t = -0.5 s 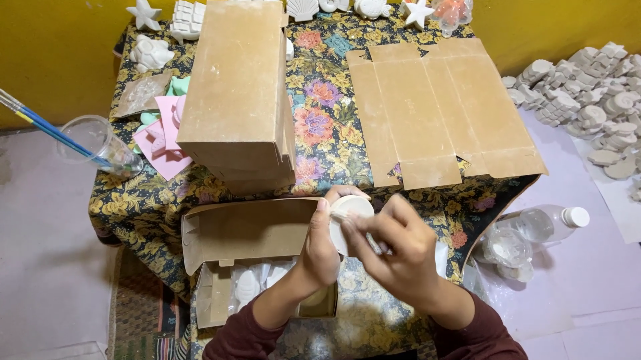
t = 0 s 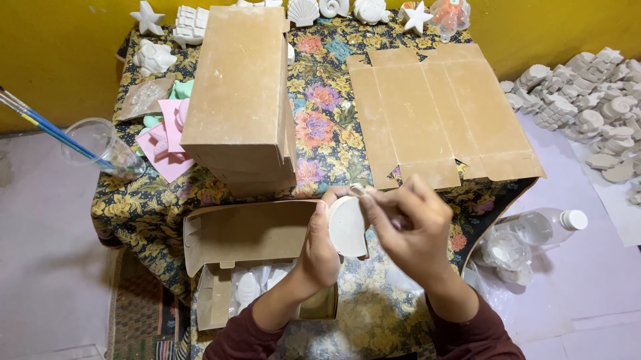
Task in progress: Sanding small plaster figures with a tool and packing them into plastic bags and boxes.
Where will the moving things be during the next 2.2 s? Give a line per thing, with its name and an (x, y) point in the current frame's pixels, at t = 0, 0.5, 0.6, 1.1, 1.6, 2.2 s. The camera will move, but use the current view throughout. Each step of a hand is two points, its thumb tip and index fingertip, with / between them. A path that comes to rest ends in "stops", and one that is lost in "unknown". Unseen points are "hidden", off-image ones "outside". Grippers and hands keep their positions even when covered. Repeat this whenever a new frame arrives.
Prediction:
round white plaster figure: (348, 226) (353, 210) (353, 211) (360, 219) stops
small sanding tool: (360, 192) (359, 205) stops
left hand: (319, 203)/(361, 194) (325, 205)/(362, 183) (327, 206)/(364, 186) (339, 207)/(374, 196) stops
right hand: (366, 198)/(374, 202) (371, 206)/(374, 207) (366, 207)/(367, 210) (365, 212)/(372, 207) (368, 208)/(370, 218) (368, 207)/(370, 215)

